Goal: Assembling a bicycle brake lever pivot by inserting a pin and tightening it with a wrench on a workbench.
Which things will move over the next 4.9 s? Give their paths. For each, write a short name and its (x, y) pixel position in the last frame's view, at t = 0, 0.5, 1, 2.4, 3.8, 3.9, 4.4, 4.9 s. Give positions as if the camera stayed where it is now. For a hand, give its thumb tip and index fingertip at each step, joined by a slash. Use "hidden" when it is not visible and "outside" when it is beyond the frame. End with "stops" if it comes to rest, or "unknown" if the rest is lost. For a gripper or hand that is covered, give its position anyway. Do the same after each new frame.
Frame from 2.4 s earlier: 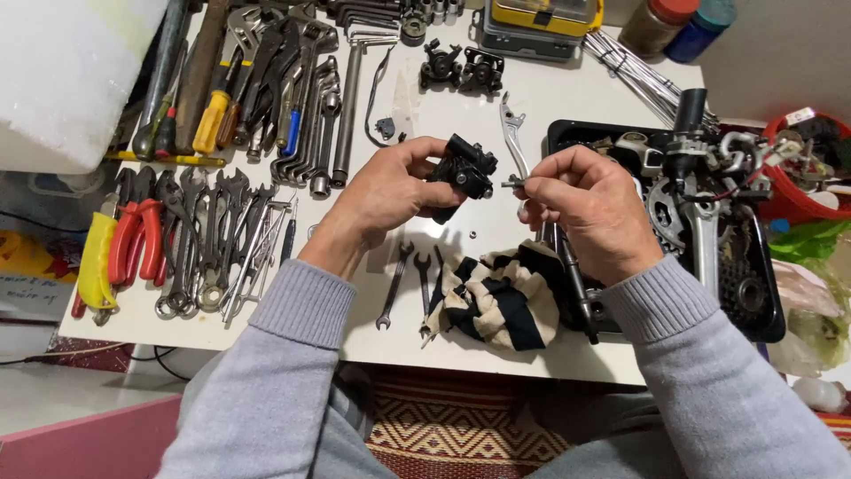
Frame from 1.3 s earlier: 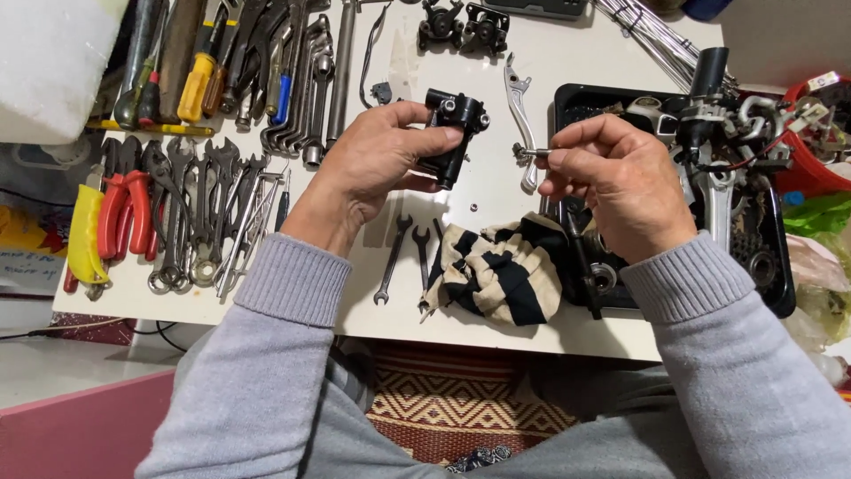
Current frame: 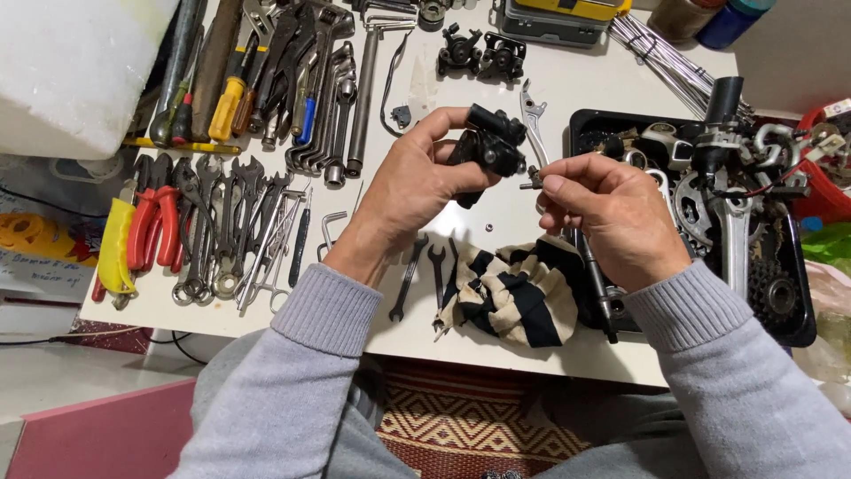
black brake master cylinder body: (484, 152) (488, 161) (495, 149) (514, 164) (492, 150) (486, 150) (456, 140) (466, 147)
silver brake lever: (536, 136) (536, 136) (536, 136) (552, 127) (619, 141) (612, 144) (561, 208) (545, 214)
silver pivot bolt: (531, 186) (527, 189) hidden (512, 228) stops
left hand: (497, 177)/(487, 122) (497, 189)/(488, 142) (502, 168)/(499, 122) (488, 174)/(498, 135) (464, 115)/(490, 108) (459, 110)/(490, 111) (438, 96)/(464, 90) (456, 109)/(471, 79)
right hand: (544, 180)/(544, 170) (536, 197)/(537, 183) (515, 232)/(514, 224) (547, 169)/(561, 171) (595, 182)/(582, 158) (594, 183)/(580, 163) (572, 225)/(541, 212) (553, 240)/(519, 223)

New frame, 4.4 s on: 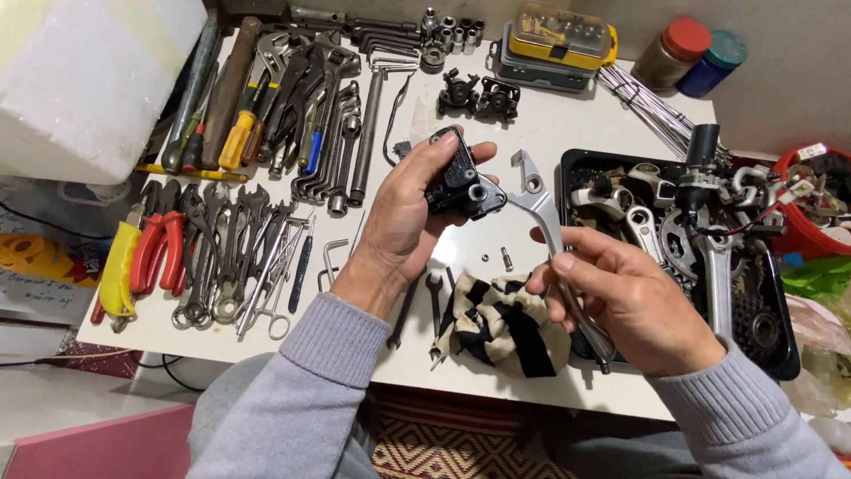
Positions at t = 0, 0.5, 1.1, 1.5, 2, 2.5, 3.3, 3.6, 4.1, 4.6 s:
black brake master cylinder body: (459, 180) (467, 186) (465, 189) (462, 191) (459, 196) (459, 196) (478, 174) (474, 175) (476, 177) (444, 177)
silver brake lever: (555, 246) (543, 250) (547, 253) (543, 260) (525, 266) (513, 269) (522, 267) (518, 266) (502, 271) (464, 280)
left hand: (444, 143)/(466, 136) (460, 154)/(471, 126) (461, 155)/(480, 135) (458, 152)/(479, 135) (455, 151)/(480, 142) (458, 152)/(481, 140) (469, 167)/(494, 150) (458, 155)/(482, 156) (467, 159)/(477, 129) (442, 147)/(456, 152)
right hand: (563, 258)/(535, 245) (546, 271)/(515, 255) (556, 274)/(520, 255) (559, 278)/(521, 267) (541, 293)/(505, 271) (531, 297)/(496, 274) (528, 278)/(495, 275) (517, 281)/(488, 286) (498, 291)/(471, 286) (531, 258)/(516, 243)

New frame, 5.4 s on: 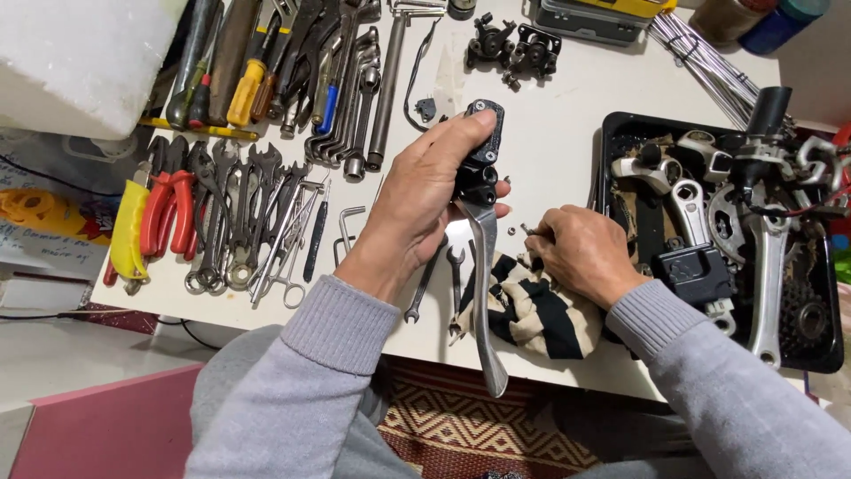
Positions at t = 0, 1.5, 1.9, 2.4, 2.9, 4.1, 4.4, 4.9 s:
black brake master cylinder body: (480, 154) (507, 165) (504, 160) (502, 153) (508, 157) (495, 148) (506, 167) (511, 171)
silver brake lever: (483, 277) (495, 278) (505, 277) (538, 259) (559, 246) (555, 246) (552, 245) (554, 268)
silver pivot bolt: (529, 230) (520, 204) (525, 196) (532, 175) hidden (533, 182) (534, 192) (536, 206)
left hand: (484, 118)/(497, 126) (516, 139)/(508, 124) (506, 132)/(506, 123) (497, 127)/(506, 114) (519, 135)/(525, 132) (504, 120)/(505, 126) (520, 137)/(509, 135) (527, 150)/(502, 131)
right hand: (533, 241)/(549, 244) (524, 218)/(527, 212) (539, 205)/(538, 204) (547, 178)/(528, 209) (552, 193)/(535, 202) (547, 217)/(534, 213) (541, 212)/(534, 184) (538, 227)/(536, 195)

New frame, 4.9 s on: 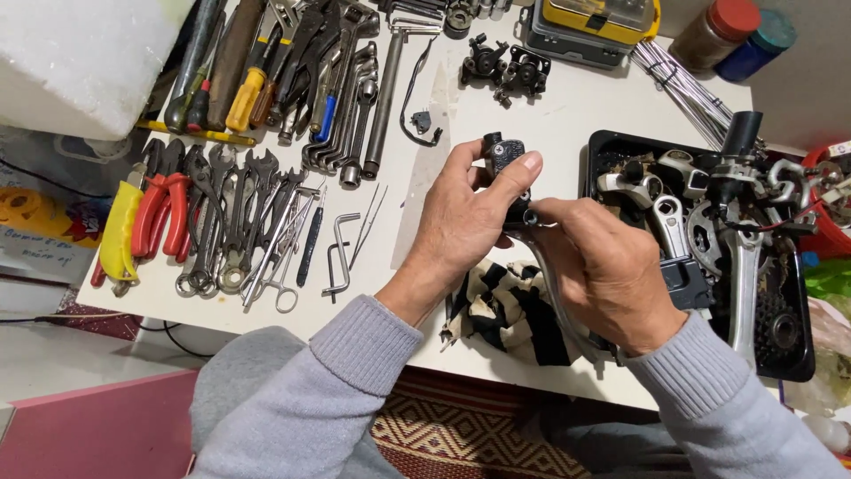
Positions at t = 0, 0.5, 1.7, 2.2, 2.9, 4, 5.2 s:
black brake master cylinder body: (509, 182) (508, 190) (512, 173) (489, 171) (475, 89) (474, 103) (498, 114)
silver brake lever: (551, 277) (549, 285) (552, 194) (532, 205) (502, 210) (476, 223) (488, 238)
silver pivot bolt: (535, 217) (537, 223) (548, 208) (539, 195) (518, 134) (503, 156) hidden
left hand: (526, 163)/(500, 144) (524, 166)/(506, 160) (532, 170)/(525, 178) (516, 170)/(513, 189) (474, 130)/(476, 87) (465, 140)/(473, 126) (489, 151)/(488, 134)
right hand: (535, 236)/(534, 206) (535, 239)/(543, 230) (558, 210)/(563, 204) (532, 235)/(540, 200) (555, 208)/(552, 198) (526, 207)/(528, 194) (529, 182)/(535, 167)

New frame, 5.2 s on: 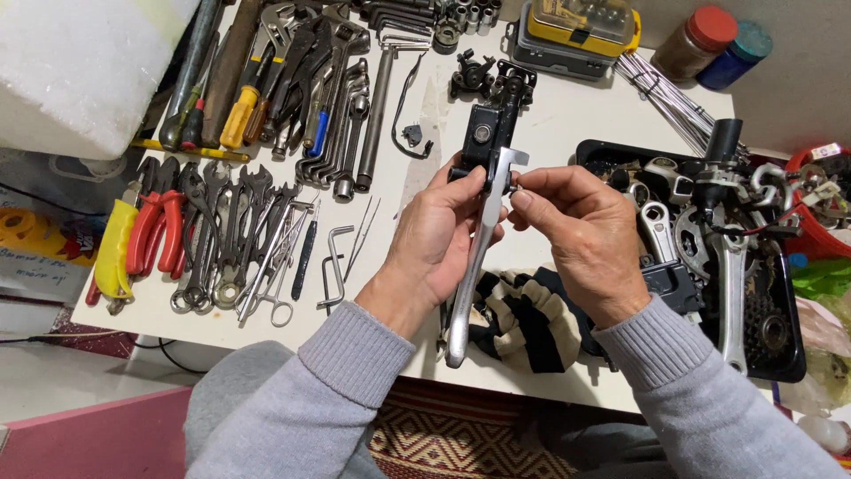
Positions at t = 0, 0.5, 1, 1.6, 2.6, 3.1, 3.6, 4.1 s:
right hand: (516, 195)/(522, 181) (530, 182)/(515, 198) (529, 192)/(523, 189) (525, 191)/(517, 187) (532, 195)/(524, 191) (532, 198)/(525, 190) (528, 195)/(519, 192) (525, 202)/(523, 193)

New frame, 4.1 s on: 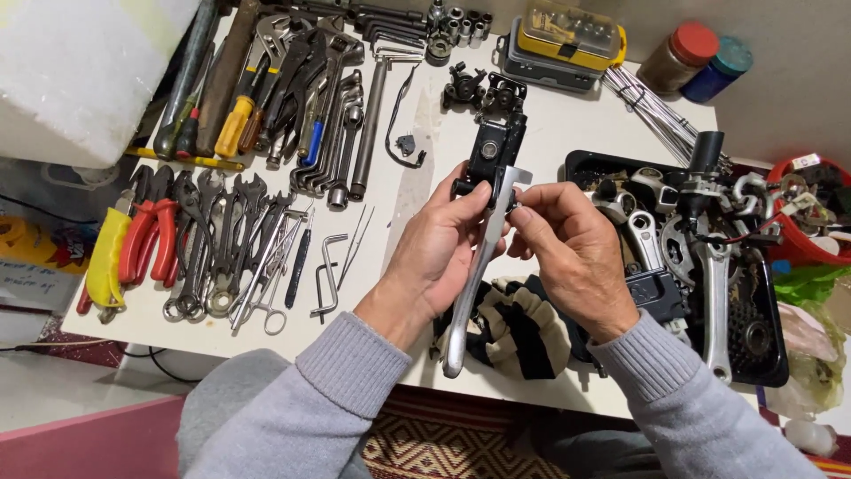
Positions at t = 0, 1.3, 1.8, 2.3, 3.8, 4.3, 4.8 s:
black brake master cylinder body: (492, 152) (496, 157) (499, 160) (429, 130) (380, 124) (393, 116) (396, 112)
silver brake lever: (479, 266) (484, 268) (486, 270) (449, 238) (410, 228) (415, 232) (425, 232)
small metal nut: (515, 206) (517, 212) (517, 214) (463, 173) (421, 161) (432, 162) (437, 159)
dark open-end wrench: hidden hidden hidden (400, 332) (379, 339) (381, 343) (473, 259)
left hand: (484, 180)/(482, 157) (473, 174)/(480, 161) (474, 176)/(483, 165) (421, 155)/(440, 144) (379, 144)/(394, 145) (384, 142)/(408, 140) (389, 138)/(409, 136)
right hand: (517, 213)/(516, 205) (513, 226)/(518, 200) (523, 214)/(519, 208) (533, 226)/(528, 224) (386, 325)/(373, 295) (377, 329)/(365, 302) (486, 260)/(467, 242)

